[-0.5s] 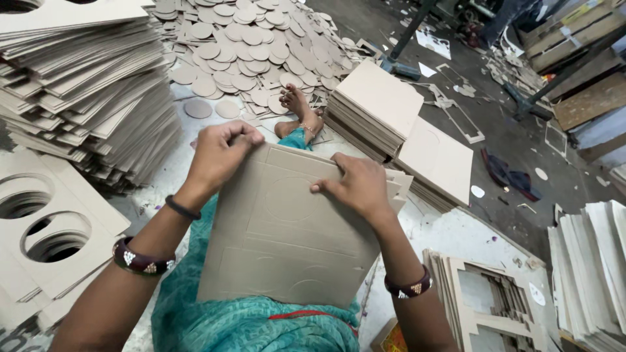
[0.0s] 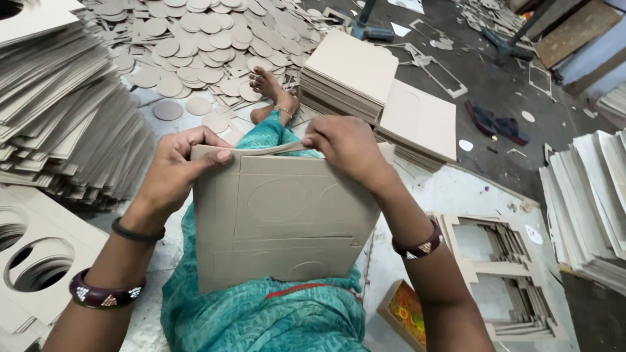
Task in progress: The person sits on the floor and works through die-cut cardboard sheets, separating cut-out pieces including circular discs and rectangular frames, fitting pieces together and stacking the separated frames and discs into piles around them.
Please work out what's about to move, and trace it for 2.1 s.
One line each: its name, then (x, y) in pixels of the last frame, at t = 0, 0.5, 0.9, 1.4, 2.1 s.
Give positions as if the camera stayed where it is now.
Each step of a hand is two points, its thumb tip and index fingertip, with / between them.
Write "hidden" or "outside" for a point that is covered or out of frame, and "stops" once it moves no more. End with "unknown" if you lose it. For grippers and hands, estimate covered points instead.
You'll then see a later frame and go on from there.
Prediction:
bundle of die-cut cardboard sheets: (284, 217) (281, 207) (292, 207) (299, 200) (275, 212)
bunch of cardboard cut-out panels: hidden hidden (306, 190) (296, 221) (283, 224)
left hand: (227, 153)/(227, 154) (237, 140)/(232, 143) (255, 113)/(251, 117) (251, 106)/(248, 111) (222, 162)/(227, 165)
right hand: (305, 138)/(312, 137) (294, 144)/(307, 150) (271, 164)/(298, 154) (274, 209)/(279, 205) (276, 251)/(267, 233)

